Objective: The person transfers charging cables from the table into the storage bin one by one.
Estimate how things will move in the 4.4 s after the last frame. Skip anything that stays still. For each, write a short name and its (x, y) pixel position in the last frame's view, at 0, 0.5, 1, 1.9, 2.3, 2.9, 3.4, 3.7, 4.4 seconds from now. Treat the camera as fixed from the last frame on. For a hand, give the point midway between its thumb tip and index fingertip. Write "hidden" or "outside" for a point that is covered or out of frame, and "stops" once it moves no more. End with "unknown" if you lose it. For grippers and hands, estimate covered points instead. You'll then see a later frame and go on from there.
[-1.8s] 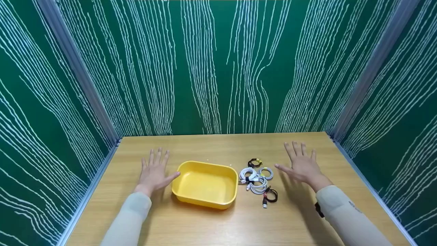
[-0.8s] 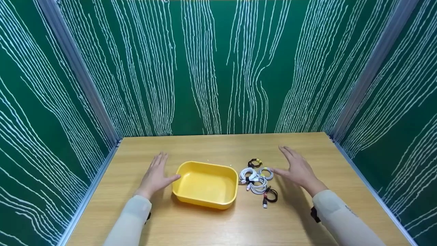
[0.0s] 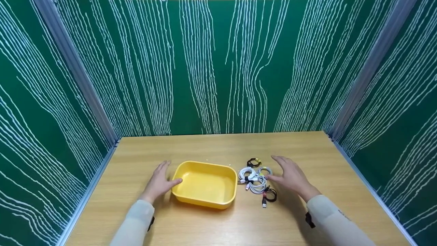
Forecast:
left hand: (184, 168) (185, 168) (185, 170) (186, 176) stops
right hand: (277, 164) (273, 166) (267, 168) (260, 174) (257, 175) stops

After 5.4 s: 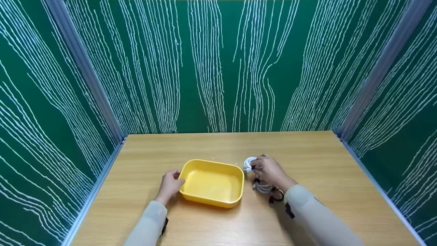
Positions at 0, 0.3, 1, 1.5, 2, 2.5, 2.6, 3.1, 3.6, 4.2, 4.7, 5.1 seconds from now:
tightly coiled white charging cable: (251, 164) (250, 161) (242, 160) (236, 161) (228, 163) (219, 166) (217, 167) (210, 170) (204, 174) (198, 178) (196, 182) (193, 186)
right hand: (260, 167) (259, 163) (251, 162) (246, 164) (239, 166) (229, 171) (228, 171) (221, 175) (214, 178) (209, 182) (206, 185) (202, 188)

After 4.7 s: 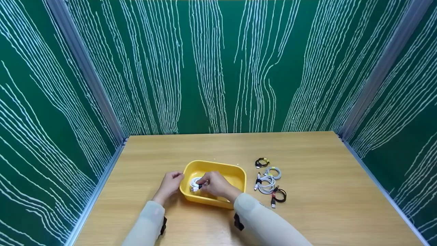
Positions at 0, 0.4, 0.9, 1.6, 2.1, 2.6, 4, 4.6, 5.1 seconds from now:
right hand: (207, 186) (203, 189) (205, 191) (204, 194) (204, 189) (207, 185) (224, 178) (229, 177) (237, 174)

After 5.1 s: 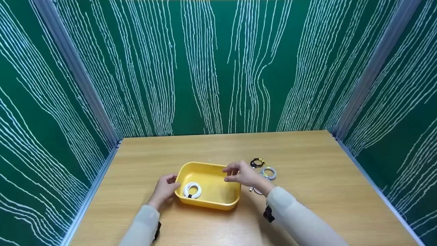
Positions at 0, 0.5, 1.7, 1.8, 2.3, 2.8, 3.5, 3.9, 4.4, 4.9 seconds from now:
right hand: (232, 175) (239, 171) (254, 173) (256, 174) (262, 177) (265, 181) (264, 185) (264, 185) (264, 186) (262, 183)

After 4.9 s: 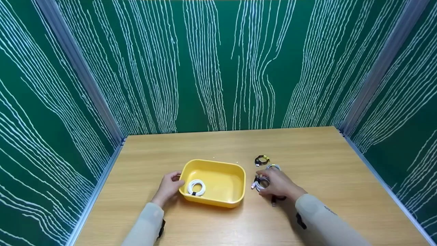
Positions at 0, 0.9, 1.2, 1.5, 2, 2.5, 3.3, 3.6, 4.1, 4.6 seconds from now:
loosely coiled white charging cable: (262, 182) (261, 180) (261, 178) (261, 176) (260, 172) (257, 169) (248, 169) (244, 170) (238, 174) (234, 178)
right hand: (266, 181) (266, 178) (266, 177) (266, 175) (265, 171) (262, 167) (253, 168) (249, 169) (242, 172) (238, 176)

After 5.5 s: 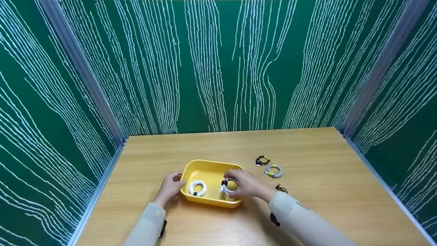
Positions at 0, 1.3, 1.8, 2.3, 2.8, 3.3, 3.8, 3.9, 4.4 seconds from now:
right hand: (235, 185) (235, 193) (238, 194) (238, 194) (237, 191) (237, 182) (241, 179) (242, 178) (248, 175)

